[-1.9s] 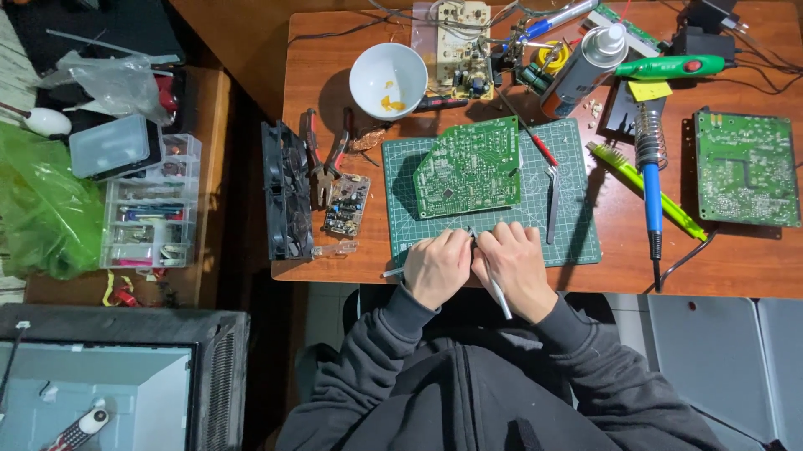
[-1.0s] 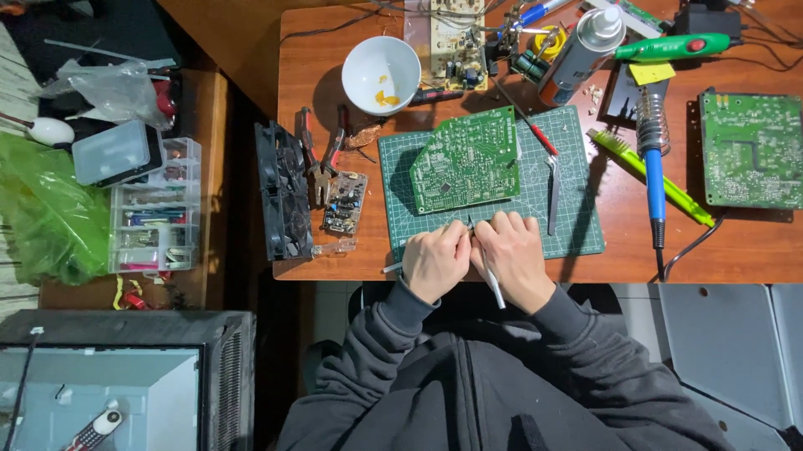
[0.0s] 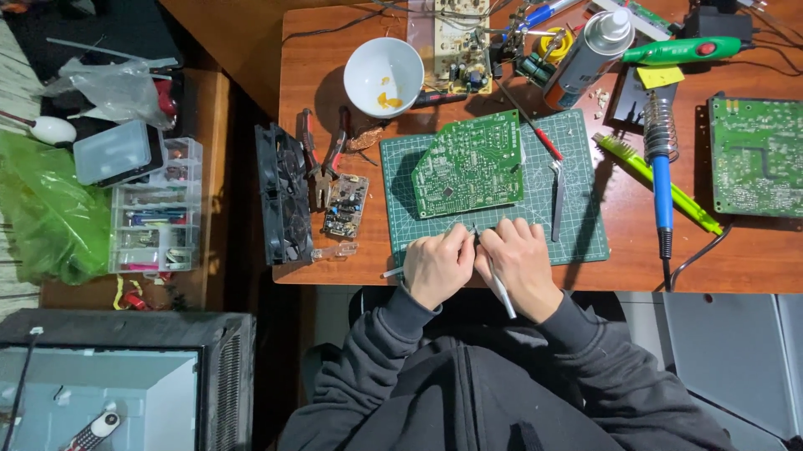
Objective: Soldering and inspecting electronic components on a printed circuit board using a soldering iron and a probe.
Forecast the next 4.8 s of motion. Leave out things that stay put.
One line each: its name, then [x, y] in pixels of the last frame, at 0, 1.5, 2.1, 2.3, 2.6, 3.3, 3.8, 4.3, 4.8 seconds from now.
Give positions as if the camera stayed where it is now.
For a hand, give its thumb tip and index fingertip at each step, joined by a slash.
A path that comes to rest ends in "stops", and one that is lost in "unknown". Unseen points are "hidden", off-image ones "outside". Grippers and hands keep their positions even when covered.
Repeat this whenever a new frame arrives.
silver craft knife: [497, 281] [566, 248] [585, 257] [587, 265] [536, 273] [508, 270] [500, 282] stops
right hand: [481, 248]/[493, 253] [542, 213]/[552, 221] [567, 216]/[565, 222] [562, 228]/[560, 236] [510, 244]/[517, 255] [480, 238]/[492, 249] [479, 249]/[494, 263] stops

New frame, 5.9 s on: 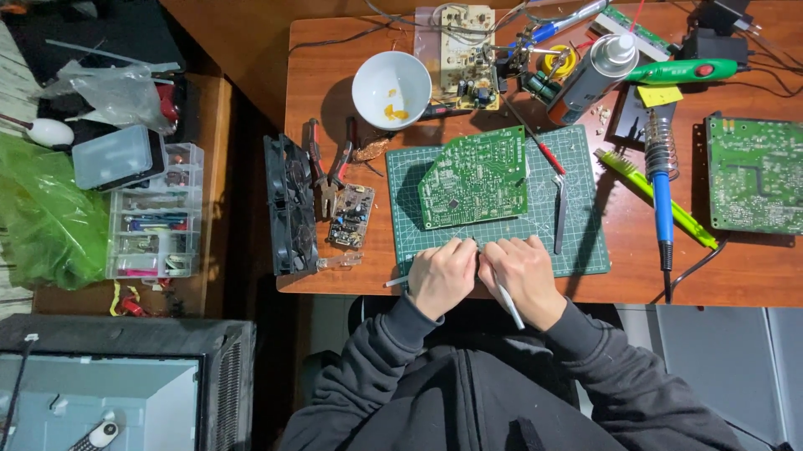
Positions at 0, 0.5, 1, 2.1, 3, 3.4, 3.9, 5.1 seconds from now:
silver craft knife: [503, 293] [502, 290] [505, 290] [503, 293] [591, 270] [563, 256] [560, 261] [587, 263]
right hand: [484, 258]/[493, 266] [484, 254]/[494, 262] [483, 254]/[495, 263] [486, 259]/[497, 266] [573, 225]/[565, 257] [547, 224]/[558, 246] [546, 226]/[555, 244] [567, 228]/[569, 243]

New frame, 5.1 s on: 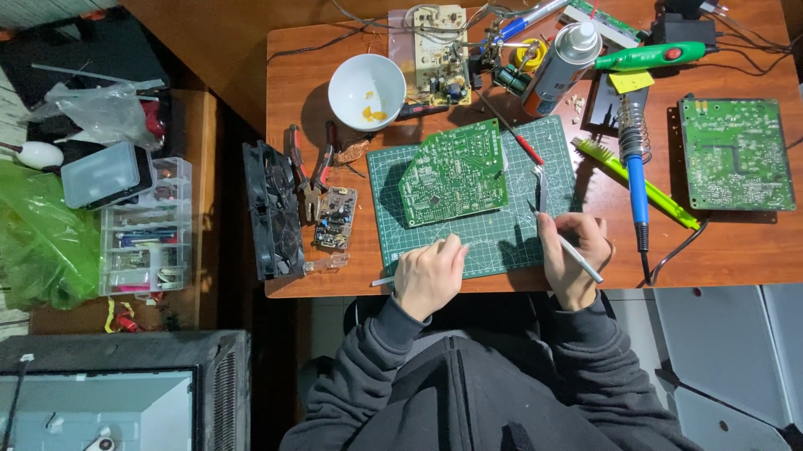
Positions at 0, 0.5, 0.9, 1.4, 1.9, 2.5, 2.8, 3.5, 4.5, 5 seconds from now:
silver craft knife: [570, 248] [547, 249] [549, 248] [563, 268] [530, 270] [513, 272] [506, 278] [497, 288] stops
right hand: [547, 214]/[551, 230] [531, 221]/[528, 217] [532, 226]/[522, 220] [544, 229]/[536, 230] [499, 240]/[511, 250] [486, 241]/[500, 260] [482, 243]/[496, 266] [471, 252]/[486, 266] stops

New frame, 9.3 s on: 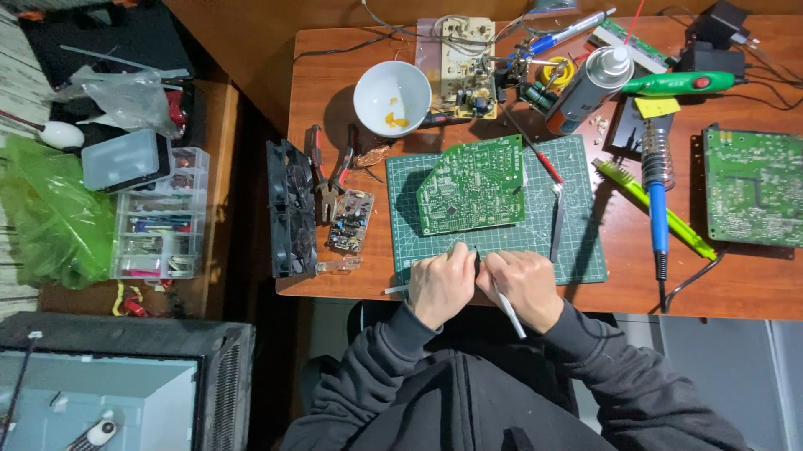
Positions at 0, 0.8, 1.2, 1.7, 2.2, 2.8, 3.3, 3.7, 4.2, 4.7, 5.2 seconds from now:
silver craft knife: [503, 299] [503, 303] [501, 303] [549, 300] [589, 279] [575, 277] [570, 272] [561, 275] [557, 274] stops
right hand: [485, 268]/[499, 281] [485, 269]/[496, 279] [487, 267]/[497, 280] [521, 261]/[532, 276] [564, 239]/[555, 249] [555, 237]/[557, 253] [553, 233]/[558, 256] [544, 236]/[554, 261] [543, 240]/[555, 262] stops

